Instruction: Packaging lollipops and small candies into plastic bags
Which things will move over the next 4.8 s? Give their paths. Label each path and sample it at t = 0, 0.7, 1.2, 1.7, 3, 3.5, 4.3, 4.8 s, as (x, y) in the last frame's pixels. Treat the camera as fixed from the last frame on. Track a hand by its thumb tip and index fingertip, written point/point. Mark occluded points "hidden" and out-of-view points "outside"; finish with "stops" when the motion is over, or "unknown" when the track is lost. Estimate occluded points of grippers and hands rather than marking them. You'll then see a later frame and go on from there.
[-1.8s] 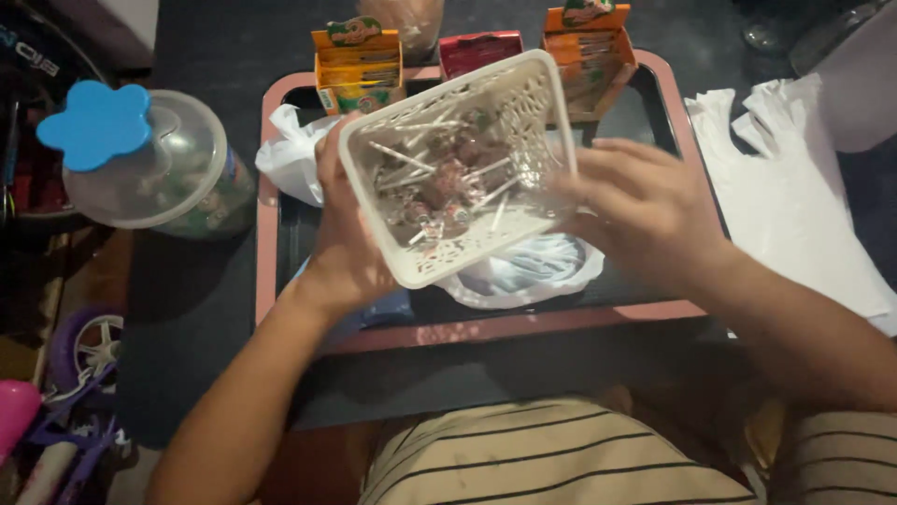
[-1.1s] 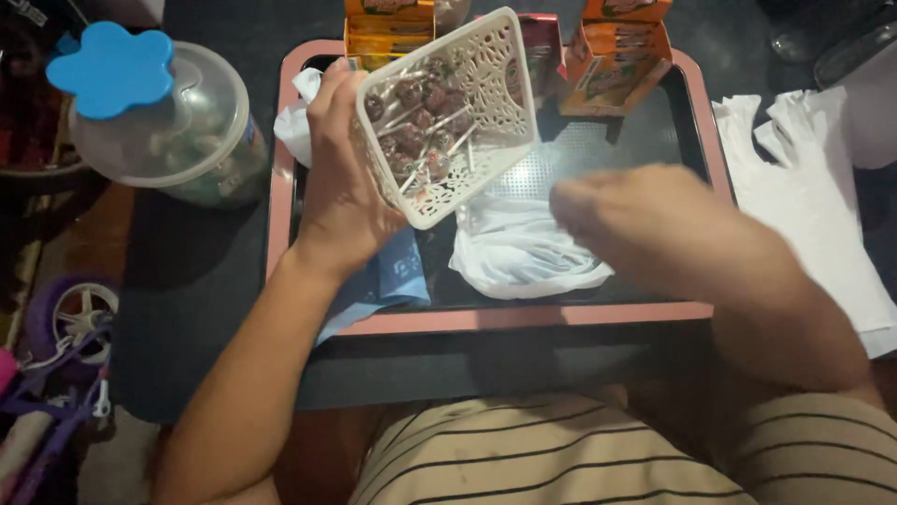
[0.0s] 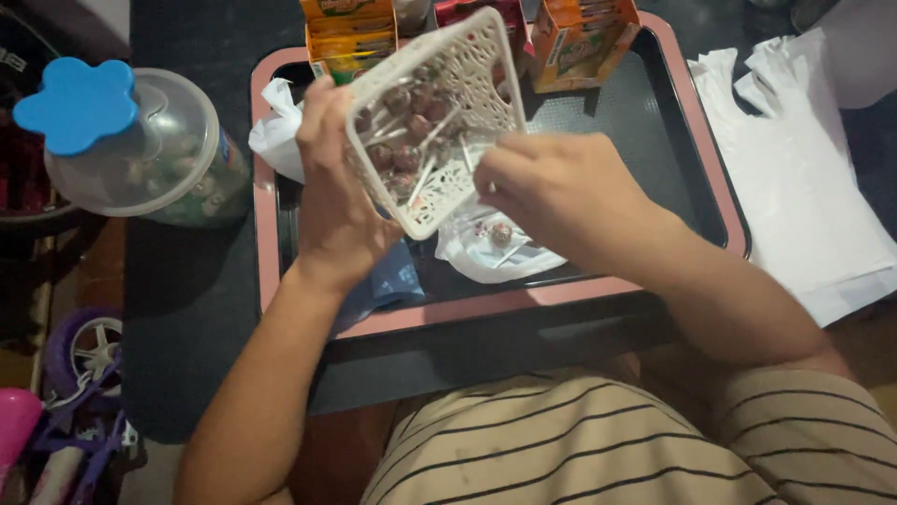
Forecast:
white perforated plastic basket: (435, 121) (442, 130) (455, 133) (422, 104) (492, 148) (442, 116) (434, 109) (467, 132)
left hand: (440, 204)/(342, 100) (438, 226)/(347, 104) (449, 220)/(363, 113) (420, 194)/(318, 85) (466, 230)/(399, 131) (445, 207)/(342, 95) (427, 209)/(340, 102) (451, 227)/(371, 110)
right hand: (482, 195)/(494, 193) (478, 155)/(485, 157) (476, 178)/(481, 176) (538, 204)/(522, 223) (487, 200)/(472, 192) (526, 224)/(546, 210) (573, 199)/(567, 188) (504, 159)/(507, 155)

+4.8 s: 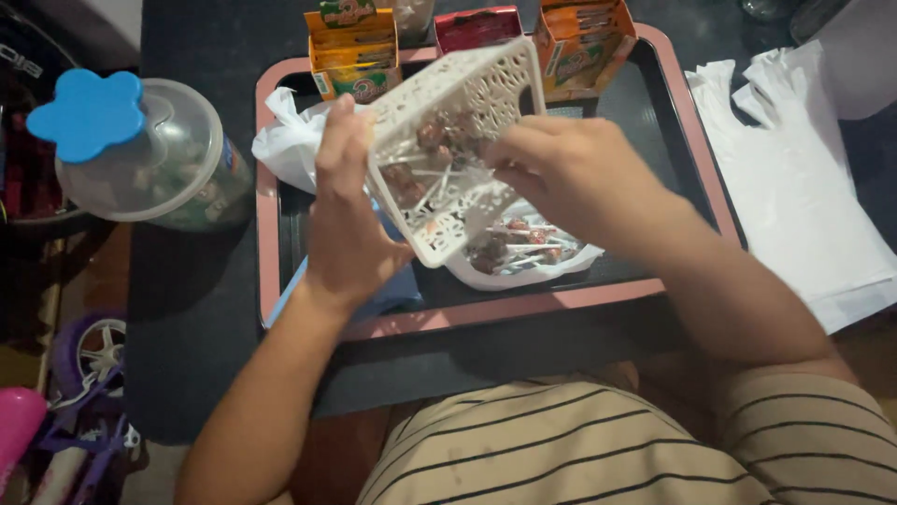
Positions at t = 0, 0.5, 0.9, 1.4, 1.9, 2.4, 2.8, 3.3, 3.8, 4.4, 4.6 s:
white perforated plastic basket: (454, 147) (447, 145) (428, 114) (527, 114) (535, 110) stops
white plastic bag: (521, 250) (521, 250) (521, 250) (521, 250) (527, 249) (559, 234) (548, 243) (530, 218) (553, 247) (528, 252) (524, 253)
left hand: (444, 237)/(366, 124) (450, 231)/(349, 120) (429, 202)/(309, 99) (517, 171)/(440, 67) (459, 232)/(467, 200) (451, 210)/(479, 178) (452, 295)/(433, 183) (538, 191)/(586, 196) (515, 207)/(533, 161) (518, 206)/(525, 151) (513, 212)/(509, 161)
right hand: (497, 171)/(499, 167) (517, 150)/(518, 148) (599, 183)/(575, 191) (652, 193)/(640, 176) (550, 228)/(565, 209) (621, 206)/(609, 200) (654, 237)/(638, 237) (591, 285)/(567, 287) (526, 162)/(524, 154) (547, 242)/(535, 217) (574, 222)/(557, 230)

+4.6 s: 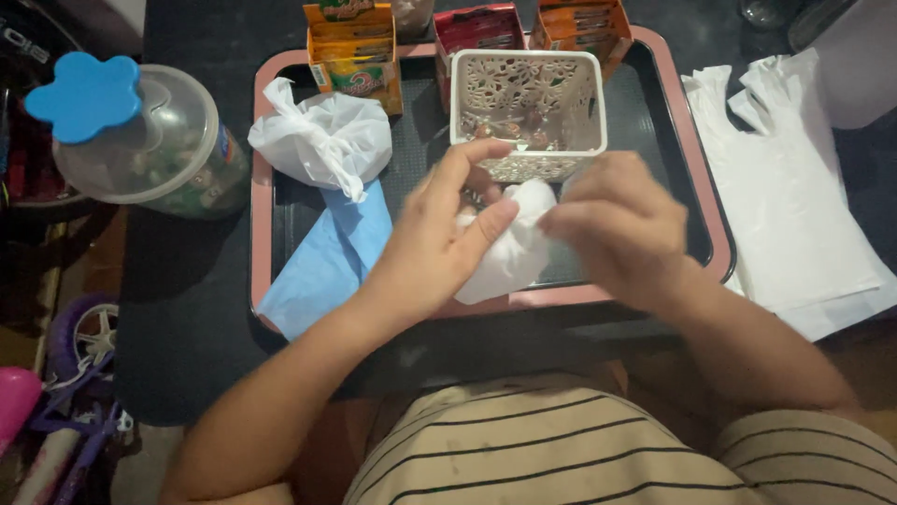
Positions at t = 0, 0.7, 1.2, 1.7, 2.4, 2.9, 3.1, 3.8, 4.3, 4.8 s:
white plastic bag: (507, 244) (483, 217) (349, 210) (300, 207) stops
white plastic bag: hidden (777, 193) (777, 193) (777, 193) (819, 163) (516, 217) (537, 229) (566, 176) (524, 216) (534, 226)
left hand: (502, 206)/(500, 156) (440, 233)/(445, 205) (295, 206)/(295, 173) (450, 266)/(499, 200) (570, 243)/(600, 210) (545, 211)/(506, 103) (493, 185)/(493, 170) (454, 245)/(461, 230) (406, 235)/(466, 260) (505, 287)/(483, 268)
right hand: (559, 216)/(544, 225) (567, 221)/(559, 208) (563, 223)/(561, 220) (724, 164)/(723, 147) (776, 135)/(807, 140) (498, 176)/(542, 172) (515, 194)/(550, 163) (714, 33)/(647, 70) (623, 201)/(585, 214) (548, 269)/(562, 253)

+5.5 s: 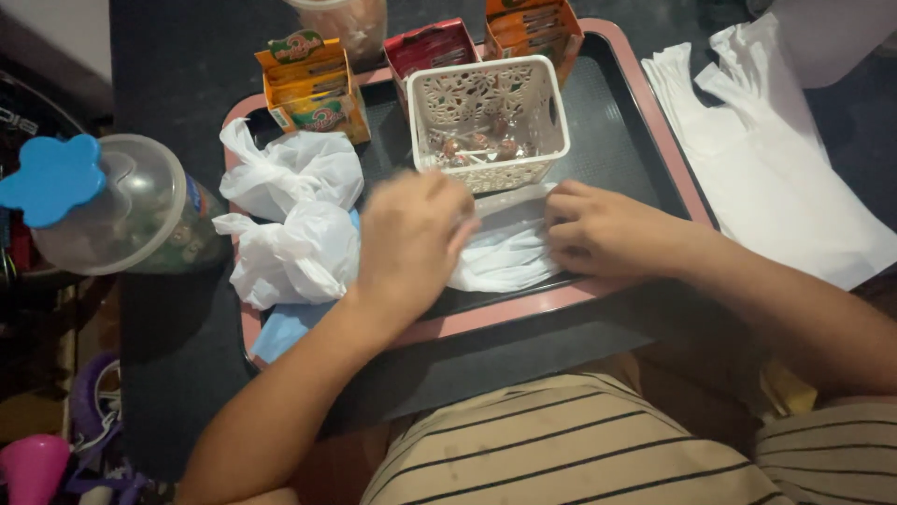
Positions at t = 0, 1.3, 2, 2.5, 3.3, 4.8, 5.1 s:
white perforated plastic basket: (488, 123) (423, 143) (413, 144) (417, 140) (450, 157) (423, 134) (469, 165)
white plastic bag: (505, 241) (472, 254) stops
wrapped lollipop: hidden hidden (442, 148) (484, 227) hidden hidden hidden
left hand: (467, 229)/(459, 210) (442, 233)/(332, 134) (433, 228)/(330, 130) (429, 218)/(330, 125) (453, 246)/(361, 138) (421, 200)/(322, 127) (456, 249)/(389, 158)
right hand: (554, 261)/(568, 258) (491, 172)/(489, 171) (476, 177)/(457, 154) (505, 245)/(508, 234) (480, 186)/(475, 185) (533, 239)/(533, 246) (474, 200)/(461, 189)

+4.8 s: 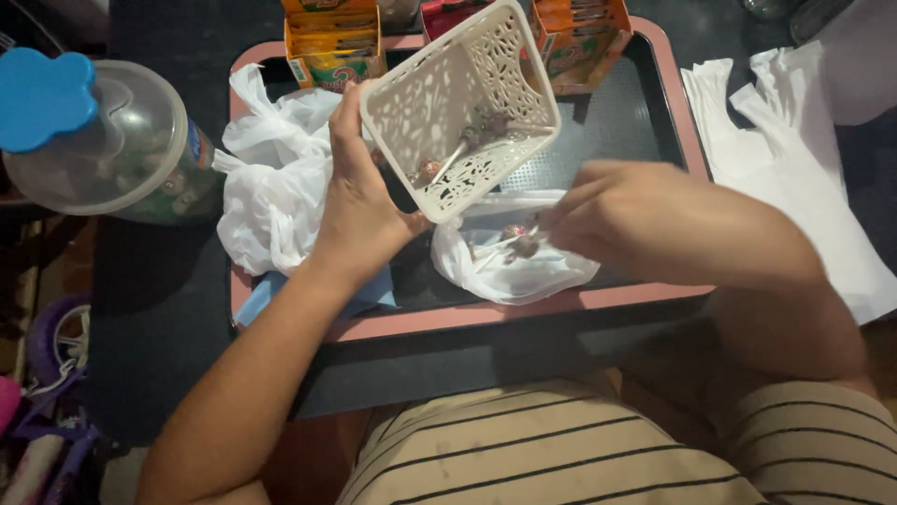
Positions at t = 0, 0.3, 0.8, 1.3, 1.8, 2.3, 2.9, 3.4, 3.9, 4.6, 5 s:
white perforated plastic basket: (460, 111) (514, 151) (465, 115) (537, 166) (457, 110) (477, 128) (468, 108) (487, 94) (543, 10) outside outside
white plastic bag: (513, 250) (513, 250) (513, 250) (513, 250) (513, 250) (513, 250) (513, 250) (513, 250) (513, 250) (535, 234) (572, 203)
left hand: (444, 182)/(352, 87) (481, 240)/(426, 131) (460, 205)/(364, 94) (493, 232)/(443, 152) (456, 201)/(360, 88) (462, 227)/(395, 112) (463, 202)/(358, 88) (460, 218)/(358, 83) (444, 190)/(456, 176) (479, 298)/(501, 250) (479, 233)/(478, 244)
right hand: (559, 239)/(558, 247) (500, 190)/(488, 177) (533, 197)/(541, 207) (509, 213)/(467, 183) (539, 240)/(529, 230) (509, 225)/(512, 147) (564, 240)/(532, 233) (575, 130)/(577, 128) unknown

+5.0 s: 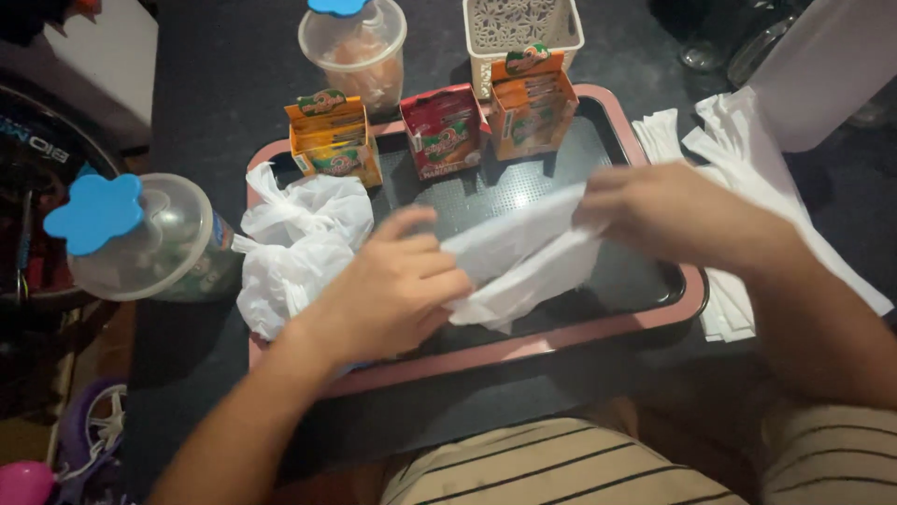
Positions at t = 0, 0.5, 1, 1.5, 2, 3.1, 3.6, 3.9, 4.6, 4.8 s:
white plastic bag: (521, 261) (532, 242) (518, 260) (484, 257) (477, 255) (577, 165) (587, 166) stops
white plastic bag: hidden hidden (723, 221) (723, 221) (723, 221) (723, 221) (723, 221) (770, 249) (530, 272) (481, 273)
left hand: (455, 291)/(454, 301) (442, 265)/(421, 308) (532, 308)/(498, 306) (479, 221)/(465, 229) (471, 211)/(473, 235) (477, 316)/(471, 273) (473, 322)/(480, 257) (471, 321)/(488, 255) (491, 227)/(484, 169) (454, 197)/(443, 178)
right hand: (596, 233)/(586, 236) (622, 260)/(630, 244) (535, 249)/(524, 248) (487, 212)/(474, 201) (491, 232)/(497, 231) (607, 146)/(590, 141) (652, 140)/(651, 88) (708, 231)/(698, 206) (525, 198)/(540, 199) (483, 234)/(507, 204)

